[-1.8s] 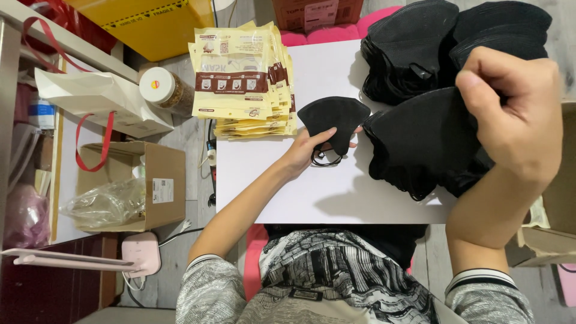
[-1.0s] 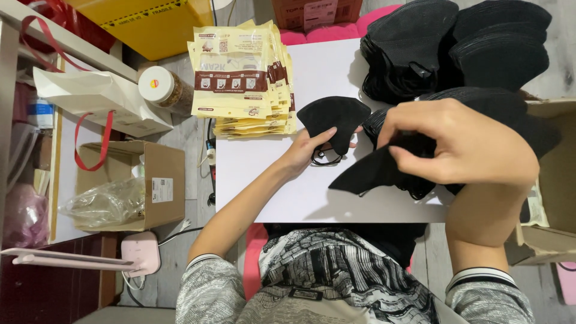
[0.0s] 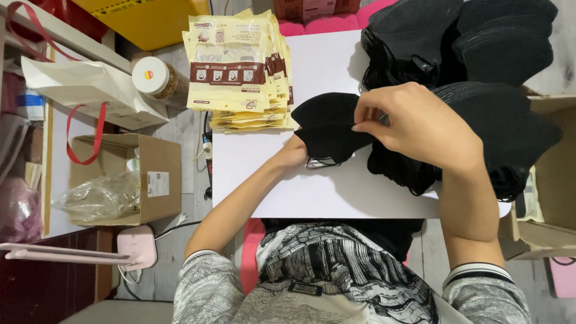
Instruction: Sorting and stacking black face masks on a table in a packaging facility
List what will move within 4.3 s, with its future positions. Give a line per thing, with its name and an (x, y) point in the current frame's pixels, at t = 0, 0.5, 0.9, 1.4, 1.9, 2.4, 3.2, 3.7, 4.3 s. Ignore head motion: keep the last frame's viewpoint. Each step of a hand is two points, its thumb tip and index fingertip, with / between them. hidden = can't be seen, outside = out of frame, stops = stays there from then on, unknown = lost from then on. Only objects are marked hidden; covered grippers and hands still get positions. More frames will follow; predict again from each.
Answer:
small stack of black face masks: (326, 108) (333, 133) (333, 134) (334, 134) (338, 134) (340, 137) (336, 133) (337, 139) (339, 129)
black face mask: (333, 141) (334, 135) (335, 137) (335, 136) (338, 136) (340, 138) (336, 135) (337, 141) (339, 130)
left hand: (334, 131)/(340, 114) (327, 150)/(333, 132) (330, 146)/(353, 140) (273, 111)/(334, 106) (329, 113)/(346, 111) (332, 116)/(353, 107) (325, 111)/(343, 110) (330, 119)/(345, 119) (341, 150)/(358, 162)
right hand: (359, 128)/(362, 126) (360, 117)/(370, 116) (357, 120)/(371, 108) (354, 122)/(375, 125) (356, 119)/(376, 122) (360, 123)/(377, 124) (359, 131)/(380, 131) (360, 133)/(376, 132) (365, 122)/(384, 125)

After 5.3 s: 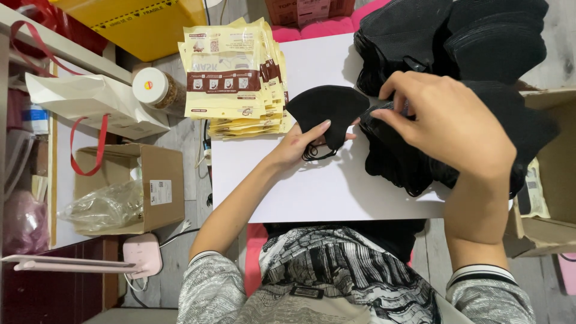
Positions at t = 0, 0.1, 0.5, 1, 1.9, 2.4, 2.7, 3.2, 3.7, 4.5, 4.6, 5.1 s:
black face mask: (517, 117) (517, 117) (517, 117) (517, 117) (517, 117) (517, 117) (517, 117) (517, 117) (517, 117) (517, 117) (517, 117) (468, 126)
right hand: (378, 116)/(387, 100) (386, 111)/(396, 96) (430, 93)/(443, 80) (449, 103)/(461, 77) (455, 108)/(457, 78) (459, 108)/(463, 83) (456, 108)/(459, 81) (456, 108)/(460, 84) (455, 105)/(464, 91) (456, 97)/(463, 76) (456, 96)/(462, 73) (456, 91)/(463, 79)

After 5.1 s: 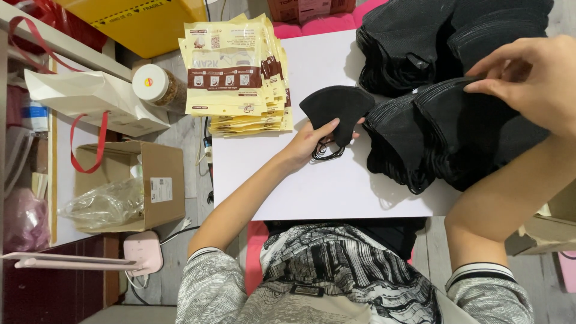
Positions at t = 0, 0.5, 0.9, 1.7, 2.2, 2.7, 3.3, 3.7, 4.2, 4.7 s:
small stack of black face masks: (337, 108) (336, 108) (336, 107) (336, 107) (336, 107) (334, 106) (332, 105) (331, 105) (326, 102) (332, 105)
black face mask: (479, 121) (481, 116) (482, 110) (470, 104) (471, 100) (458, 94) (430, 109) (417, 116) (395, 121) (366, 152)
left hand: (339, 120)/(356, 115) (338, 120)/(356, 116) (338, 119)/(356, 116) (338, 119)/(355, 114) (338, 119)/(356, 114) (337, 118)/(354, 113) (335, 117)/(351, 109) (335, 117)/(352, 112) (332, 119)/(338, 117) (334, 119)/(344, 117)
right hand: (462, 87)/(469, 75) (472, 71)/(486, 77) (479, 55)/(493, 67) (474, 41)/(493, 70) (484, 36)/(500, 69) (501, 58)/(486, 69) (459, 75)/(445, 71) (444, 83)/(432, 82) (418, 106)/(408, 98) (379, 139)/(367, 131)

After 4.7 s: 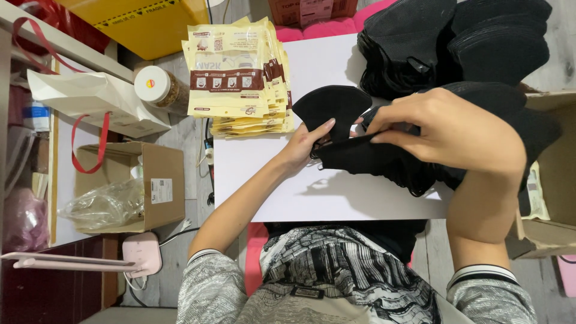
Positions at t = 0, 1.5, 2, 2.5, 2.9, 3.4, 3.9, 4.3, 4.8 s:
small stack of black face masks: (331, 108) (337, 132) (338, 133) (339, 132) (338, 128) (334, 130) (337, 128) (338, 126) (340, 124)
black face mask: (364, 155) (337, 134) (339, 134) (339, 133) (338, 129) (334, 131) (337, 129) (338, 127) (340, 125)
left hand: (333, 122)/(343, 120) (325, 151)/(334, 133) (314, 132)/(341, 132) (335, 142)/(346, 145) (335, 137)/(355, 139) (335, 155)/(358, 151) (341, 146)/(360, 150) (339, 146)/(357, 145) (339, 144)/(356, 142)
right hand: (378, 143)/(366, 134) (353, 117)/(363, 110) (354, 118)/(368, 114) (355, 115)/(368, 113) (363, 122)/(372, 113) (360, 122)/(368, 114) (362, 119)/(375, 114) stops

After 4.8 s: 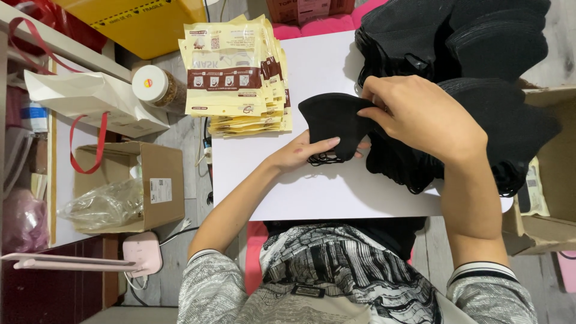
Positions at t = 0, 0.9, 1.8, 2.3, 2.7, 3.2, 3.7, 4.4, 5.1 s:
small stack of black face masks: (337, 121) (334, 115) (332, 107) stops
left hand: (337, 142)/(354, 139) (336, 135)/(355, 124) (337, 121)/(355, 123) stops
right hand: (362, 113)/(374, 107) (375, 108)/(383, 93) (427, 83)/(443, 71) (429, 97)/(446, 80) (432, 97)/(451, 77) (432, 97)/(450, 78) (431, 99)/(447, 79) (439, 102)/(448, 78) (447, 112)/(446, 88)

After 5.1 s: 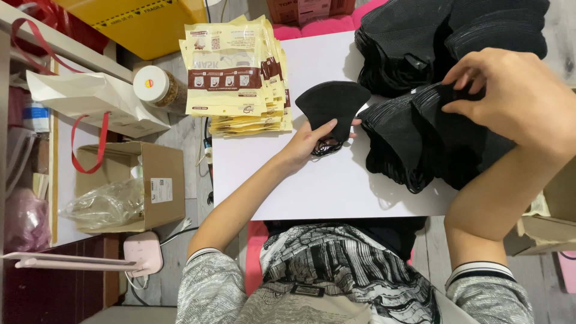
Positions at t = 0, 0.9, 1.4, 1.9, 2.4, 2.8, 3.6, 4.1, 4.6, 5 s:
black face mask: (472, 131) (472, 131) (473, 125) (470, 120) (466, 114) (467, 101) (460, 87) (412, 113) (382, 144) (367, 160)
left hand: (337, 120)/(355, 122) (337, 120)/(354, 122) (337, 121)/(355, 120) (337, 120)/(354, 121) (337, 121)/(354, 119) (337, 121)/(355, 119) (337, 121)/(354, 119) (334, 121)/(345, 116) (336, 119)/(350, 115) (335, 120)/(356, 119)
right hand: (449, 111)/(448, 88) (450, 109)/(458, 93) (449, 97)/(461, 97) (446, 88)/(460, 82) (444, 74)/(463, 74) (458, 46)/(480, 66) (495, 50)/(482, 57) (437, 87)/(425, 76) (396, 134)/(398, 122) (384, 147)/(377, 142)

